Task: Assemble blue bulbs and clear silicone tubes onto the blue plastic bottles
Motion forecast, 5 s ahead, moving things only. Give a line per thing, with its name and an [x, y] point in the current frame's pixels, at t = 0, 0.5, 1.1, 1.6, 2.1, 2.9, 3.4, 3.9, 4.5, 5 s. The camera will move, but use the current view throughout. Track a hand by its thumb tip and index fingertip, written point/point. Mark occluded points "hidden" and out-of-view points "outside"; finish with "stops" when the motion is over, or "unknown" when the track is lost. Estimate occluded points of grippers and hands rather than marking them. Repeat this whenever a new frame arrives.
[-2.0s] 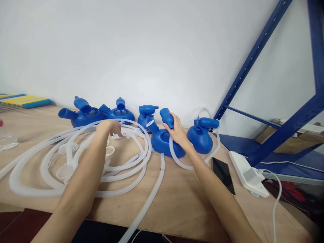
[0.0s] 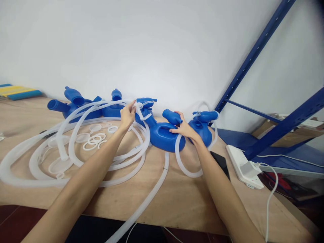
blue plastic bulb: [172, 117] [170, 118] [169, 119] [170, 120] [171, 119] [170, 119] [170, 118] [170, 119] [173, 117] [195, 99]
blue plastic bottle: [166, 137] [166, 139] [166, 139] [165, 140] [166, 139] [166, 139] [165, 139] [165, 140] [166, 138] [179, 127]
long clear silicone tube with cap: [76, 113] [76, 116] [73, 114] [74, 115] [90, 115] [81, 112] [88, 113] [84, 115] [80, 112] [88, 95]
left hand: [135, 108]/[136, 101] [142, 109]/[139, 106] [146, 110]/[142, 112] [149, 113]/[150, 115] [153, 119]/[151, 112] [154, 118]/[150, 108] [156, 123]/[156, 124] [155, 124]/[156, 124] [150, 126]/[152, 106] unknown
right hand: [169, 131]/[174, 111] [171, 133]/[171, 111] [166, 132]/[172, 112] [163, 131]/[172, 113] [163, 130]/[173, 112] [163, 130]/[173, 113] [162, 130]/[173, 113] [163, 131]/[173, 113] [165, 127]/[176, 110] [181, 115]/[200, 90]

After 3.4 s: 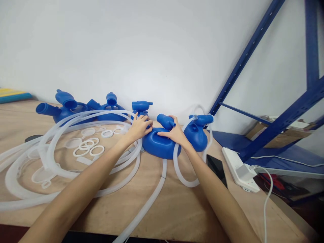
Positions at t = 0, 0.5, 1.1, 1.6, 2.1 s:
blue plastic bulb: [166, 122] [166, 122] [169, 120] [189, 103] [178, 112]
blue plastic bottle: [161, 143] [161, 144] [162, 141] [175, 130] [168, 139]
long clear silicone tube with cap: [73, 117] [70, 119] [70, 118] [79, 103] [86, 91]
left hand: [152, 126]/[152, 127] [150, 127]/[151, 128] [145, 130]/[147, 110] unknown
right hand: [158, 134]/[168, 116] [159, 134]/[169, 116] [161, 131]/[171, 113] [175, 118]/[194, 93] [169, 125]/[180, 103]

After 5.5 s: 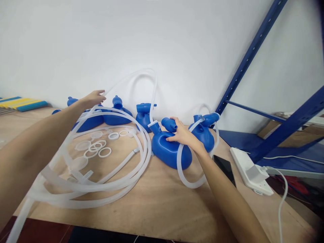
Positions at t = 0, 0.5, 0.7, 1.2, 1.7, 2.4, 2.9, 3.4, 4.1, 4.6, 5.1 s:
blue plastic bulb: [169, 125] [168, 125] [168, 124] [168, 124] [168, 124] [167, 124] [168, 124] [167, 124] [167, 124] [171, 120] [163, 155]
long clear silicone tube with cap: [101, 99] [97, 102] [96, 89] [94, 78] [101, 87] [99, 119] [94, 126] [86, 107] [97, 62] [109, 33] [93, 23]
left hand: [106, 98]/[104, 92] [103, 102]/[104, 94] [102, 91]/[102, 83] [100, 76]/[97, 68] [102, 92]/[103, 79] [105, 117]/[96, 113] [102, 129]/[93, 128] [101, 112]/[91, 112] [106, 68]/[96, 63] [115, 34]/[117, 35] outside
right hand: [167, 139]/[170, 118] [166, 138]/[169, 118] [166, 138]/[169, 118] [167, 138]/[168, 118] [167, 138]/[168, 118] [166, 138]/[168, 117] [166, 138]/[168, 117] [166, 138]/[168, 118] [166, 137]/[167, 117] [166, 126]/[171, 114] [173, 147]/[150, 121]

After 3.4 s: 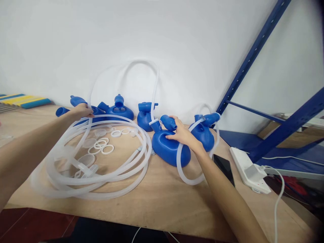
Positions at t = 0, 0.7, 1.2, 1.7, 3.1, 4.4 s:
blue plastic bulb: [169, 123] [168, 122] [172, 120] [164, 153] [178, 105] hidden
long clear silicone tube with cap: [90, 105] [101, 61] [114, 33] [99, 23] [96, 124] [104, 132]
left hand: [103, 110]/[93, 110] [109, 68]/[99, 62] [120, 34]/[121, 35] outside [163, 114]/[149, 121] [187, 118]/[180, 126]
right hand: [166, 136]/[169, 117] [167, 136]/[168, 116] [168, 125]/[172, 113] [174, 144]/[152, 119] [170, 111]/[179, 93] unknown

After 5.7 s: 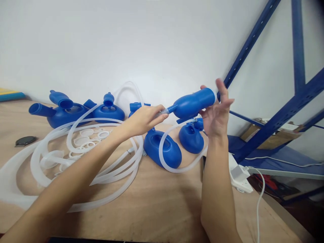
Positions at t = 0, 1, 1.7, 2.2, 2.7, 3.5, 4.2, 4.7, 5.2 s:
blue plastic bulb: [191, 105] [183, 119] [184, 107] [193, 113] [194, 102] [189, 102] [185, 103] stops
long clear silicone tube with cap: [71, 134] [73, 141] [55, 123] [62, 126] [30, 108] [19, 113] [19, 123] [23, 130] [17, 129]
left hand: [168, 114]/[162, 118] [164, 116]/[146, 122] [157, 105]/[153, 104] [170, 110]/[150, 123] [157, 90]/[153, 96] [152, 95]/[155, 111] [160, 101]/[152, 112] [157, 99]/[146, 109] [155, 96]/[146, 111]
right hand: [215, 103]/[215, 82] [182, 125]/[194, 116] [195, 102]/[199, 97] [203, 109]/[208, 103] [205, 99]/[212, 96] [200, 100]/[209, 95] [193, 104]/[204, 96] [189, 108]/[205, 99] [190, 105]/[205, 97]

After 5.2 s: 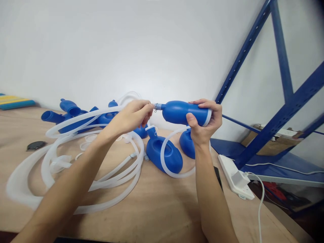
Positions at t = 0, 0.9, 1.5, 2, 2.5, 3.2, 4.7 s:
blue plastic bulb: [182, 113] [90, 119] [106, 116] [102, 117] [98, 115] [99, 116] [147, 124]
long clear silicone tube with cap: [50, 133] outside outside outside outside outside [12, 147]
white plastic ring: [97, 154] [96, 157] [119, 153] [115, 153] stops
translucent plastic lid: hidden hidden [117, 137] [117, 137] [116, 136] [121, 130] [161, 116]
left hand: [157, 105]/[150, 118] [89, 124]/[85, 111] [106, 120]/[104, 108] [100, 122]/[97, 112] [96, 121]/[93, 109] [98, 122]/[98, 112] [150, 133]/[152, 117]
right hand: [187, 113]/[200, 107] [96, 150]/[96, 158] [116, 156]/[118, 154] [123, 146]/[124, 134] [112, 144]/[112, 135] [128, 122]/[125, 124] [169, 115]/[164, 99]

